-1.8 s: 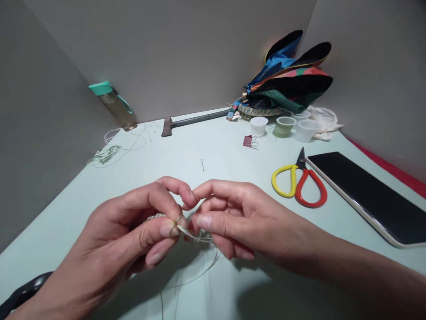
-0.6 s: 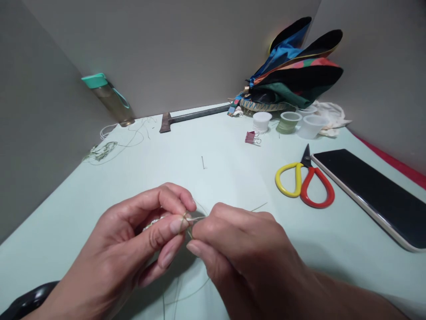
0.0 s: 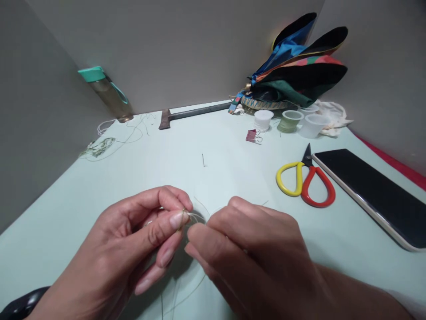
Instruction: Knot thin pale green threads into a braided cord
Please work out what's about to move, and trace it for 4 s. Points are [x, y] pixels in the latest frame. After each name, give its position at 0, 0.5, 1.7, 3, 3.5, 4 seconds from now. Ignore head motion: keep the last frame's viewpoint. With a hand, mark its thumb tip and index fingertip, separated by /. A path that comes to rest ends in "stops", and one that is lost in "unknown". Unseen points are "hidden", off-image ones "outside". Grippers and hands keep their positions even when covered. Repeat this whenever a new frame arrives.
left hand: [197, 207]/[188, 229] [200, 206]/[186, 238] [200, 211]/[200, 226] [191, 200]/[192, 215] [196, 208]/[191, 226] [194, 214]/[189, 226]
right hand: [203, 246]/[188, 249] [199, 226]/[195, 224] [219, 248]/[194, 255] [203, 262]/[192, 282] [182, 263]/[200, 302] [189, 277]/[220, 306]

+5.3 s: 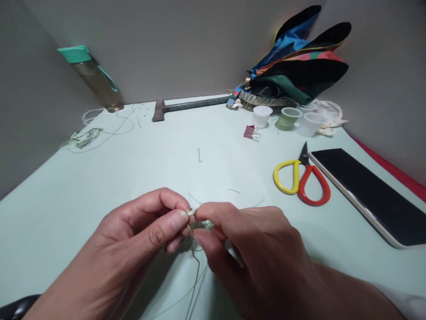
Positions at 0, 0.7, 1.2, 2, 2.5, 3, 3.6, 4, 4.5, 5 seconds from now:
pale green and white braided cord with loose threads: [190, 216] [192, 218] [192, 218] [191, 222] [188, 216] [188, 220] [186, 220] [180, 227] [181, 227] [186, 225]
left hand: [187, 210]/[184, 225] [192, 200]/[191, 217] [190, 210]/[185, 234] [189, 211]/[185, 234] [184, 207]/[180, 230] unknown
right hand: [200, 228]/[195, 236] [215, 256]/[189, 248] [203, 251]/[188, 255] [219, 267]/[218, 290] [215, 248]/[200, 251] [213, 244]/[203, 269] [213, 250]/[211, 280] [207, 263]/[199, 288] [216, 251]/[199, 263] [221, 216]/[202, 245]

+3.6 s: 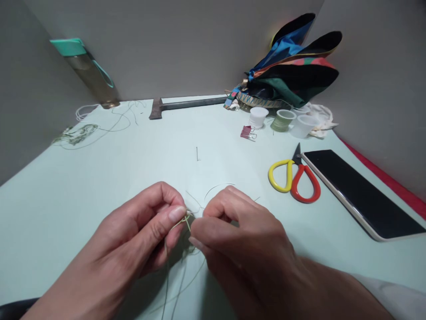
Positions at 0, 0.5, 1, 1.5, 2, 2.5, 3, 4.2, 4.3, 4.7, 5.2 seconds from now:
pale green and white braided cord with loose threads: [186, 216] [180, 222] [181, 222] [186, 220] [193, 222] [186, 211] [188, 212] [183, 208] [183, 208] [184, 210] [181, 218]
left hand: [190, 200]/[186, 222] [177, 202]/[169, 236] [174, 201]/[171, 233] [179, 209]/[177, 222] [192, 198]/[190, 219] [183, 201]/[179, 226] [186, 202]/[183, 220] [180, 197]/[172, 225] [178, 197]/[174, 221] [186, 192]/[182, 211] [177, 201]/[176, 218]
right hand: [212, 244]/[211, 272] [206, 256]/[199, 280] [215, 245]/[200, 255] [221, 211]/[202, 238] [220, 201]/[214, 223] [216, 208]/[213, 229] [196, 204]/[202, 228] [203, 202]/[206, 217] [203, 201]/[207, 218] [197, 206]/[204, 229] [188, 246]/[209, 255]

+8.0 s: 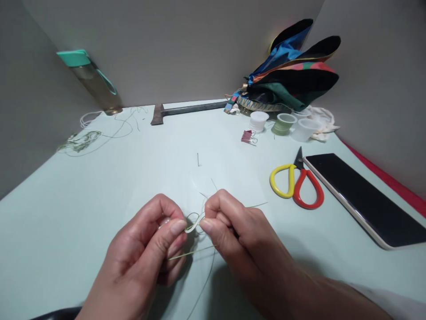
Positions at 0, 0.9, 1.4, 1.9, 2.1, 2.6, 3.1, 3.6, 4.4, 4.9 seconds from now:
pale green and white braided cord with loose threads: [189, 229] [192, 218] [196, 219] [192, 222] [190, 215] [194, 222] [198, 228] [200, 229] [196, 223] [200, 225]
left hand: [194, 211]/[180, 240] [197, 203]/[191, 226] [198, 207]/[198, 235] [195, 207]/[188, 238] [191, 205]/[185, 231] [194, 212]/[187, 241] [198, 215]/[187, 247] [198, 213]/[191, 243] [198, 210]/[191, 232] [197, 210]/[194, 239]
right hand: [206, 217]/[215, 236] [203, 212]/[215, 225] [204, 212]/[216, 224] [208, 208]/[210, 214] [219, 198]/[202, 194] [203, 218]/[193, 227] [205, 216]/[205, 233] [219, 224]/[210, 240] [212, 229]/[200, 239] [209, 219]/[204, 222]

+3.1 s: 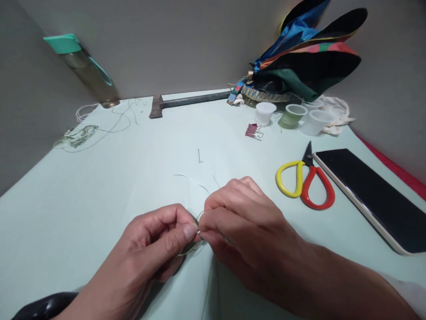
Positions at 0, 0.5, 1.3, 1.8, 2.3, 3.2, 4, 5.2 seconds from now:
pale green and white braided cord with loose threads: [198, 231] [201, 233] [197, 226] [200, 229] [201, 226] [201, 221] [199, 223] [204, 233]
left hand: [199, 218]/[187, 251] [199, 216]/[192, 245] [199, 215]/[191, 237] [198, 214]/[195, 242] [202, 220]/[195, 244] [206, 218]/[197, 235] [200, 220]/[194, 240] [209, 221]/[205, 239]
right hand: [206, 219]/[206, 236] [221, 228]/[212, 245] [214, 232]/[201, 245] [210, 223]/[205, 227] [217, 221]/[213, 238] [218, 220]/[217, 234] [210, 225]/[209, 243] [201, 224]/[210, 222]

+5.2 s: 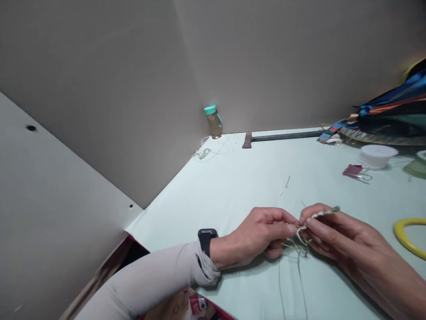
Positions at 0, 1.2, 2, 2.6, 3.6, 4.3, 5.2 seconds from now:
pale green and white braided cord with loose threads: [302, 228] [304, 227] [304, 230] [304, 231] [300, 228] [302, 218] [321, 222]
right hand: [303, 217]/[304, 226] [304, 211]/[310, 226] [299, 216]/[310, 229] [297, 214]/[311, 229] [299, 212]/[303, 227] [305, 215]/[319, 235] [314, 209]/[324, 223]

